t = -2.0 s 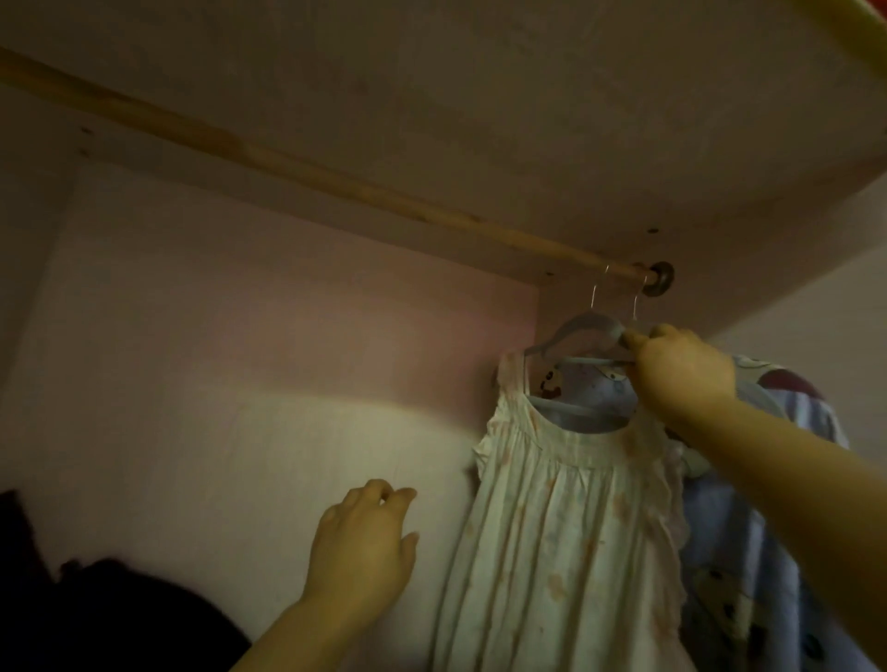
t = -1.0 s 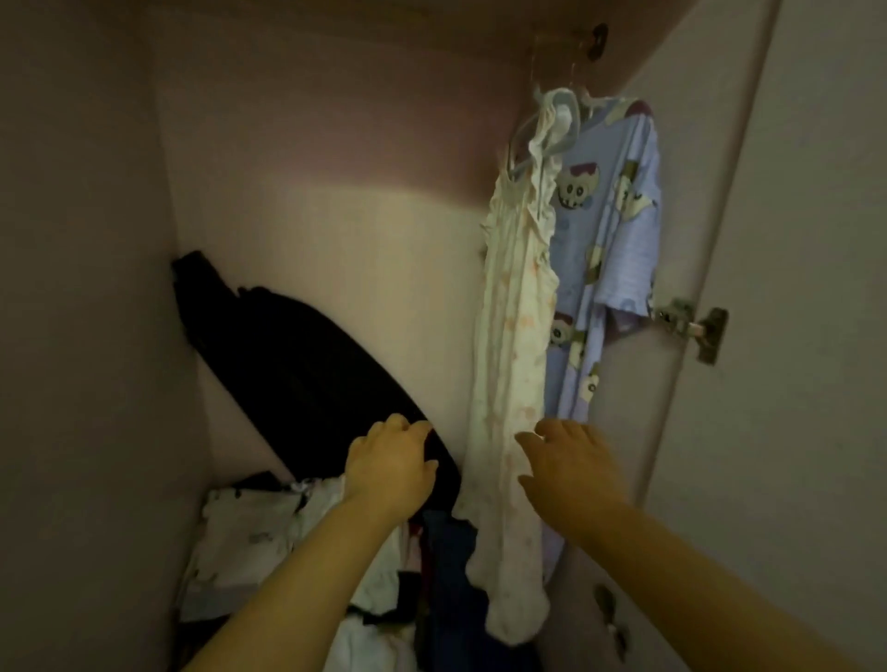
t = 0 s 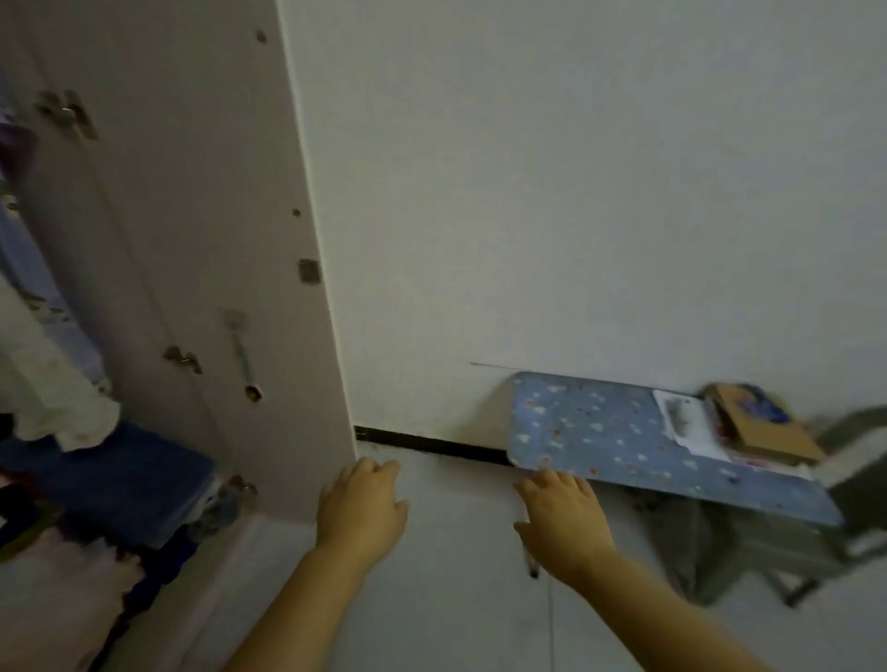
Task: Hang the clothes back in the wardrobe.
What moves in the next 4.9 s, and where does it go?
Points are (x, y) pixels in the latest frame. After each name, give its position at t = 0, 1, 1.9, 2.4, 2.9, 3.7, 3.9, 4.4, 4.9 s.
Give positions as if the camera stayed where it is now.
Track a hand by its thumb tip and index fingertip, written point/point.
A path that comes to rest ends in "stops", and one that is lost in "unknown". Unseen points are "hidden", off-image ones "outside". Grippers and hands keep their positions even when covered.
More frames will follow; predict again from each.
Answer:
yellow red-collared nightdress on hanger: hidden outside outside outside outside outside outside outside (660, 570)

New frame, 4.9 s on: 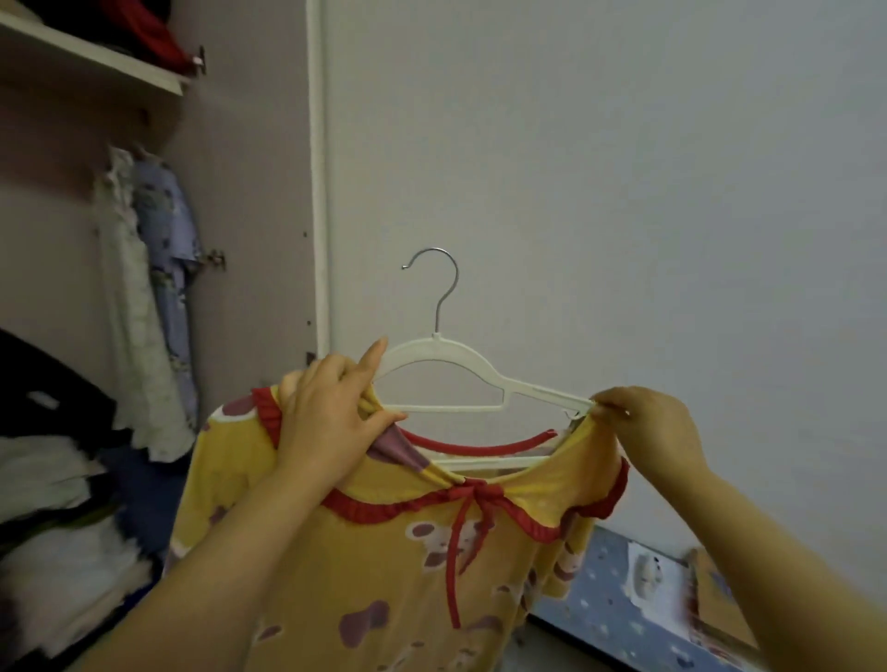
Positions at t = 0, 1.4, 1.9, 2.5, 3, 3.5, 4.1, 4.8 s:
yellow red-collared nightdress on hanger: (402, 589) (215, 423) (149, 344) (116, 266) (103, 225) (98, 235) (81, 286) (81, 286)
left hand: (402, 407)/(382, 334) (118, 293)/(98, 267) (67, 238)/(30, 215) outside outside outside (1, 237)/outside (61, 372)/(46, 362)
right hand: (596, 408)/(591, 400) (211, 289)/(210, 267) (148, 232)/(148, 212) (83, 176)/(83, 155) (53, 128)/(66, 118) (65, 146)/(69, 136) (52, 220)/(46, 207) (131, 385)/(136, 376)

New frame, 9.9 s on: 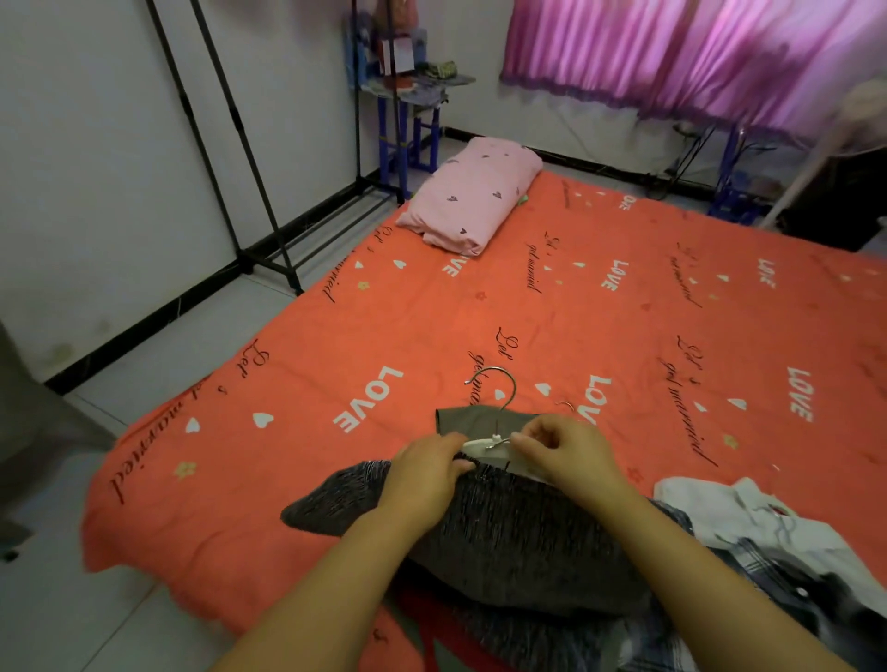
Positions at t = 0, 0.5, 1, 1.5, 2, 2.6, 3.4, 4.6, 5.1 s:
dark grey speckled top on hanger: (506, 554) (493, 523) (336, 495) outside hidden hidden hidden hidden hidden
left hand: (468, 455)/(467, 443) (469, 415)/(477, 397) (238, 362)/(230, 306) unknown
right hand: (510, 434)/(522, 447) (526, 391)/(519, 386) (331, 367)/(308, 319) unknown

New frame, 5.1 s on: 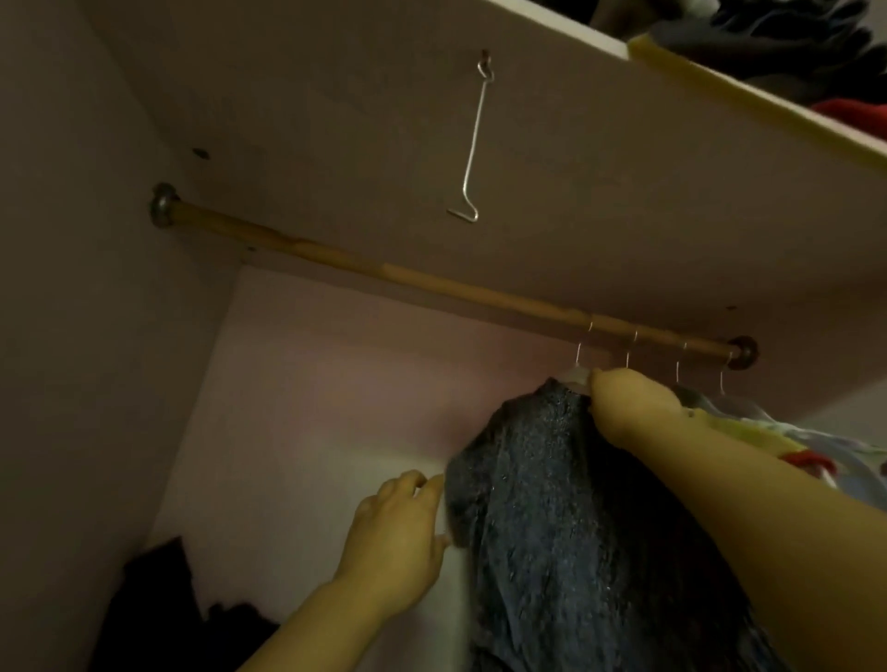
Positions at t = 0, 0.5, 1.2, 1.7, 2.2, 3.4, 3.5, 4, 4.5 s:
left hand: (456, 515)/(452, 449) (458, 586)/(439, 498) unknown
right hand: (609, 406)/(598, 398) (649, 572)/(617, 519) unknown

